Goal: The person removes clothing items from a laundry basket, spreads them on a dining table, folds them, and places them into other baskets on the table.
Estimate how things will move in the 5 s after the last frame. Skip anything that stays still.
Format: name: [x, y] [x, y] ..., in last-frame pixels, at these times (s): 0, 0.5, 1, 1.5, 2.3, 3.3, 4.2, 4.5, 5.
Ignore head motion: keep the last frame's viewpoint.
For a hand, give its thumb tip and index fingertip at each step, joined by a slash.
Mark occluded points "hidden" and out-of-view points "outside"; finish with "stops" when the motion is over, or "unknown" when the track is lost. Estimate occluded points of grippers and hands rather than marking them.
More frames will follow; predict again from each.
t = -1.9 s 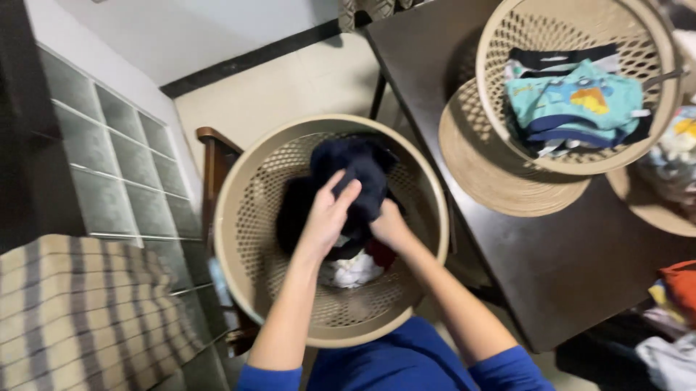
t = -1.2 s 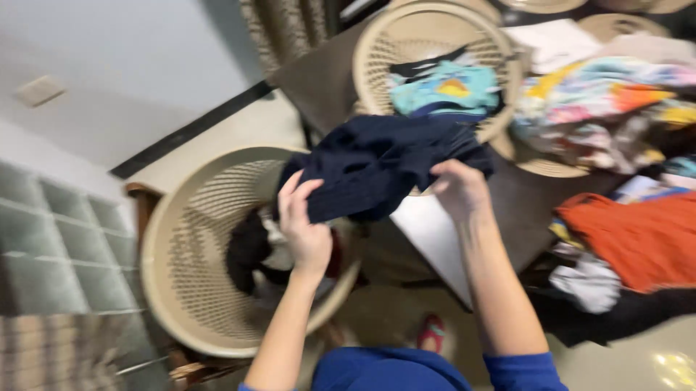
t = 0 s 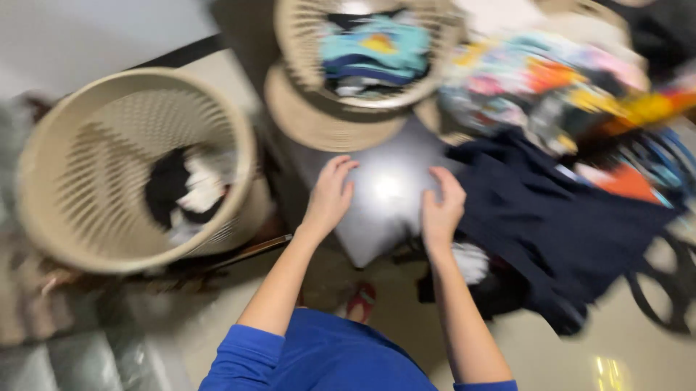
black leggings: [166, 187] [166, 187] [160, 204] [130, 164] [198, 121] [101, 352] outside outside [140, 387]
left hand: [350, 187]/[355, 165] [162, 198]/[158, 188] [169, 212]/[170, 222] [126, 170]/[140, 178] [159, 190]/[138, 168] outside outside outside outside
right hand: [430, 194]/[434, 173] [211, 188]/[201, 176] [177, 183]/[170, 175] [166, 182]/[164, 146] [184, 97]/[184, 93] [175, 250]/[168, 239] outside/[127, 379] [179, 339]/[161, 309] [188, 232]/[178, 213]

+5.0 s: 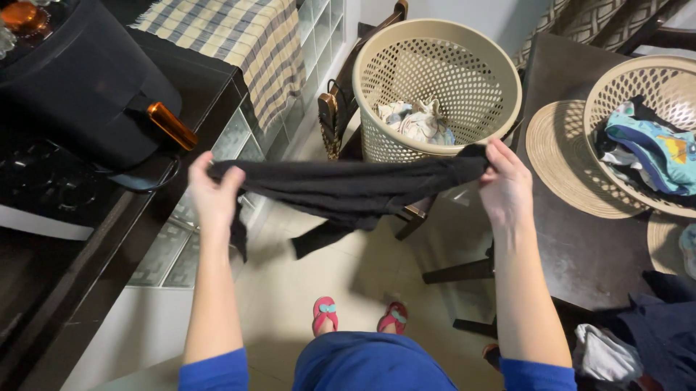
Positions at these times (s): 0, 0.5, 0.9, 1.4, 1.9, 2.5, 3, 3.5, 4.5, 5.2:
black leggings: [346, 193] [377, 197] [367, 207] [343, 196] [346, 202] [470, 315] outside outside [623, 340] [623, 340]
cream floral underwear: [420, 125] [420, 125] [420, 125] [420, 125] [420, 125] [420, 125] [420, 125] [420, 125] [420, 125] [396, 138]
left hand: [250, 179]/[224, 160] [335, 188]/[338, 182] [297, 185]/[312, 166] [262, 169]/[275, 160] [259, 171]/[263, 154] [444, 249]/[462, 249] outside [624, 383]/[627, 363] [451, 148]/[455, 142] [402, 144]/[403, 137]
right hand: [486, 152]/[487, 139] [404, 188]/[412, 145] [463, 176]/[464, 165] [430, 190]/[427, 178] [446, 202]/[441, 186] outside outside outside [496, 179]/[494, 170] [457, 124]/[457, 119]

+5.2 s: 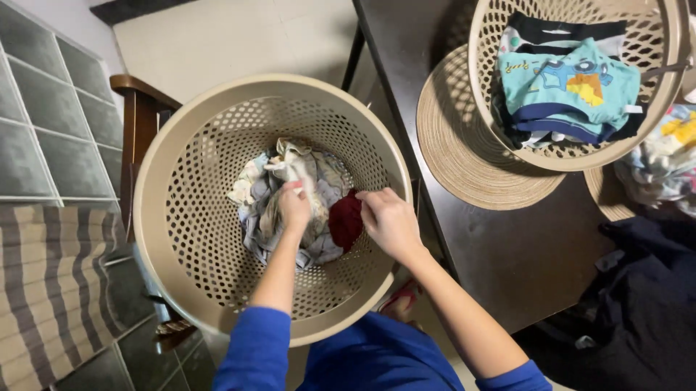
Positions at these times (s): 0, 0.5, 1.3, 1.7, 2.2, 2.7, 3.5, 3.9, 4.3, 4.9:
cream floral underwear: [299, 187] [351, 183] [462, 254] [358, 220] [360, 212] [388, 213] [413, 235] [422, 255] [427, 272] [432, 261]
left hand: [312, 195]/[306, 182] [364, 217]/[335, 171] [398, 268]/[409, 254] [325, 239]/[323, 224] [337, 205]/[337, 177] [353, 199]/[355, 183] [366, 215]/[368, 200] [406, 224]/[404, 215] [404, 236]/[406, 225] [399, 214]/[403, 207]
right hand: [365, 205]/[361, 195] [373, 208]/[359, 200] [482, 283]/[475, 210] [353, 245]/[345, 196] [402, 175]/[373, 175] [454, 185]/[454, 177] [464, 191]/[441, 184] [427, 214]/[407, 185] [428, 247]/[412, 210] [442, 252]/[403, 204]

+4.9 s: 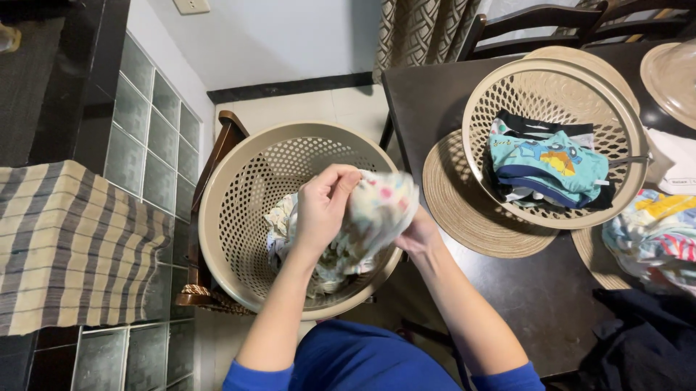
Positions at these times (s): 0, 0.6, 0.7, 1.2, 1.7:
cream floral underwear: [375, 215] [348, 207] [350, 203] [362, 217] [353, 221]
left hand: [355, 177]/[360, 177] [324, 163]/[333, 166] [331, 168]/[340, 171] [368, 220]/[366, 209] [347, 189]/[345, 182]
right hand: [386, 217]/[367, 190] [376, 217]/[366, 188] [368, 207]/[358, 191] [383, 187]/[367, 194] [369, 204]/[355, 197]

